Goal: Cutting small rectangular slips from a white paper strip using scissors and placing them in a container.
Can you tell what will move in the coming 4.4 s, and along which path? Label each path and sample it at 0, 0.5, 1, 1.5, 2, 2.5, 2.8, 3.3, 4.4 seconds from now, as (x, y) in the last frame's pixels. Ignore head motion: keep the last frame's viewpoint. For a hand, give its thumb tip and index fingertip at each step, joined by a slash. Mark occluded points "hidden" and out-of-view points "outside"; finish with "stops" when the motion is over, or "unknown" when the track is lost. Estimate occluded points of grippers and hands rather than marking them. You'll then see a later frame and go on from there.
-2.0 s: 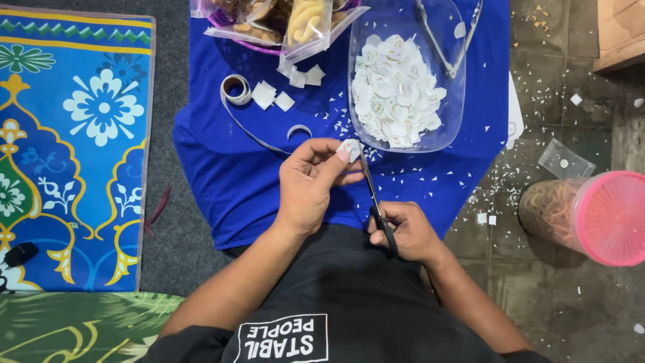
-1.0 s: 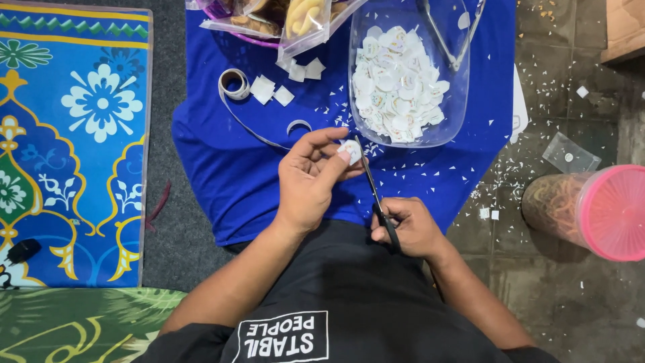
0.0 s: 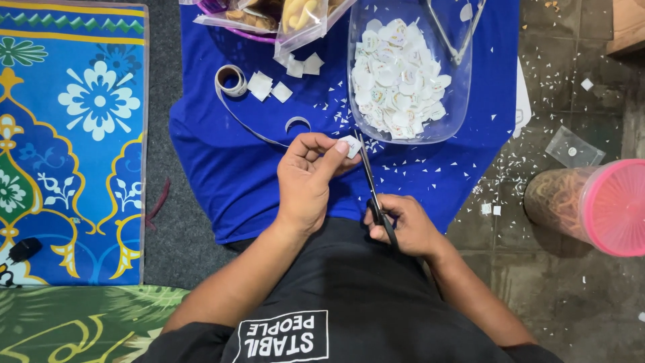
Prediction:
black-handled scissors: (375, 198) (375, 197) (374, 199) (375, 198) (387, 184) (381, 197) (379, 196) (381, 195) (384, 199)
small white paper slip: (349, 146) (351, 146) (348, 155) (351, 153) (361, 126) hidden hidden hidden hidden
small white paper slip: (281, 92) (281, 92) (281, 92) (281, 92) (281, 92) (281, 92) (286, 92) (328, 118) (365, 162)
left hand: (343, 147)/(334, 144) (353, 152)/(347, 134) (350, 159)/(347, 143) (348, 152)/(341, 148) (361, 132)/(349, 125) (294, 82)/(296, 74) (281, 107)/(272, 96) (316, 118)/(324, 113) (360, 158)/(357, 150)
right hand: (366, 240)/(370, 228) (365, 237)/(377, 229) (365, 242)/(384, 230) (367, 242)/(375, 229) (371, 217)/(379, 218) (368, 218)/(377, 216) (366, 217)/(378, 216) (369, 217)/(376, 219) (378, 242)/(376, 231)

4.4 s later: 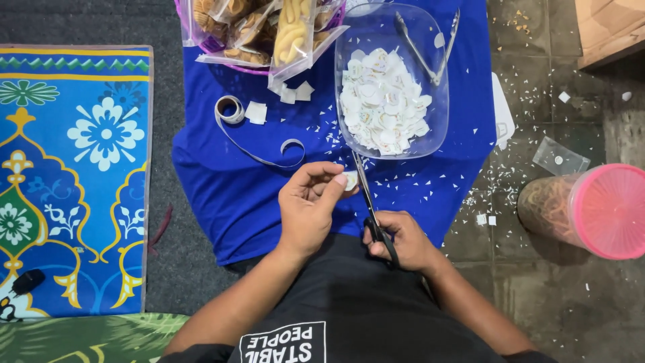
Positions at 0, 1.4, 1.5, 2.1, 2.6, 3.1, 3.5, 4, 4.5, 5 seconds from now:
small white paper slip: (349, 180) (342, 174) (338, 168) (330, 161) (341, 180) (342, 183) (341, 183) (342, 183) (345, 185) (347, 186)
left hand: (345, 177)/(341, 169) (339, 175)/(330, 159) (340, 176)/(330, 159) (329, 167)/(311, 153) (341, 181)/(329, 160) (342, 183)/(327, 161) (340, 183)/(325, 162) (342, 184)/(328, 163) (345, 187)/(331, 165) (347, 188)/(335, 166)
right hand: (368, 256)/(367, 246) (361, 254)/(376, 245) (361, 253)/(378, 243) (363, 253)/(375, 242) (367, 261)/(370, 247) (369, 261)/(370, 247) (373, 256)/(372, 245) (372, 264)/(373, 250) stops

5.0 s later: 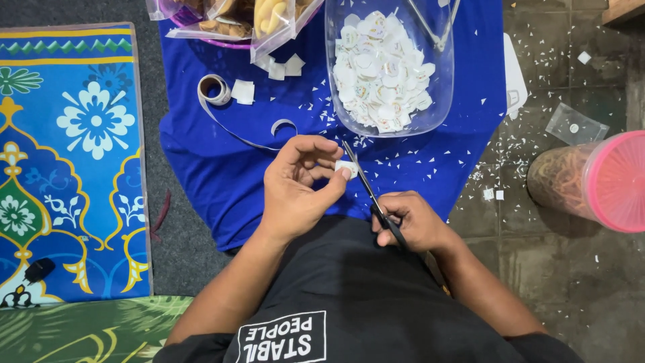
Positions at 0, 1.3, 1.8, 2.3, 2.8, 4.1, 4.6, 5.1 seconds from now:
black-handled scissors: (375, 201) (378, 189) (378, 185) (379, 183) (381, 179) (378, 198) stops
small white paper slip: (243, 92) (258, 90) (270, 84) (285, 96) (340, 132) (339, 150) (338, 152) (332, 153)
left hand: (346, 171)/(333, 147) (261, 102)/(251, 91) (261, 93)/(264, 89) (283, 103)/(287, 97) (336, 136)/(342, 126) (347, 153)/(344, 150) (347, 154)/(346, 153) (342, 152)/(343, 146)
right hand: (377, 250)/(382, 234) (364, 211)/(379, 209) (365, 205)/(378, 204) (369, 202)/(382, 202) (373, 219)/(384, 209) (371, 242)/(388, 231) stops

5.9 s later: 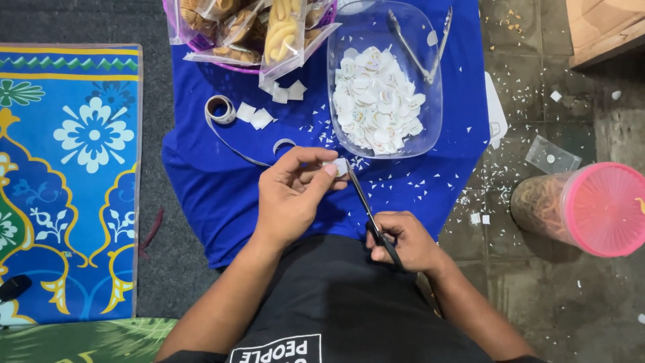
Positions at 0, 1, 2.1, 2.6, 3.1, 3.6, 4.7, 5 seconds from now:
left hand: (331, 168)/(334, 156) (334, 169)/(332, 148) (344, 176)/(325, 171) (336, 174)/(334, 154) (336, 175)/(320, 164) (334, 176)/(335, 163) (251, 106)/(254, 98) (259, 129)/(256, 119)
right hand: (370, 262)/(373, 250) (371, 262)/(374, 250) (369, 260)/(373, 248) (371, 262)/(374, 249) (369, 263)/(379, 251) (370, 263)/(373, 252) (360, 236)/(373, 235) (361, 236)/(373, 237)

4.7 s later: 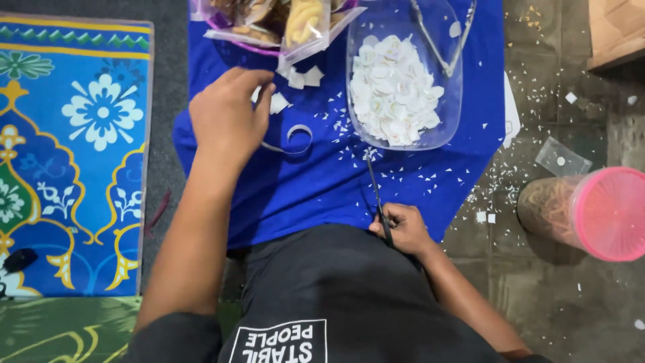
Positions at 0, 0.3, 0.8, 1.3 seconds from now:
small white paper slip: (278, 103) (278, 103) (280, 95) (329, 131)
left hand: (268, 89)/(272, 80) (271, 115)/(269, 104) (266, 105)/(268, 100) (306, 141)/(311, 136)

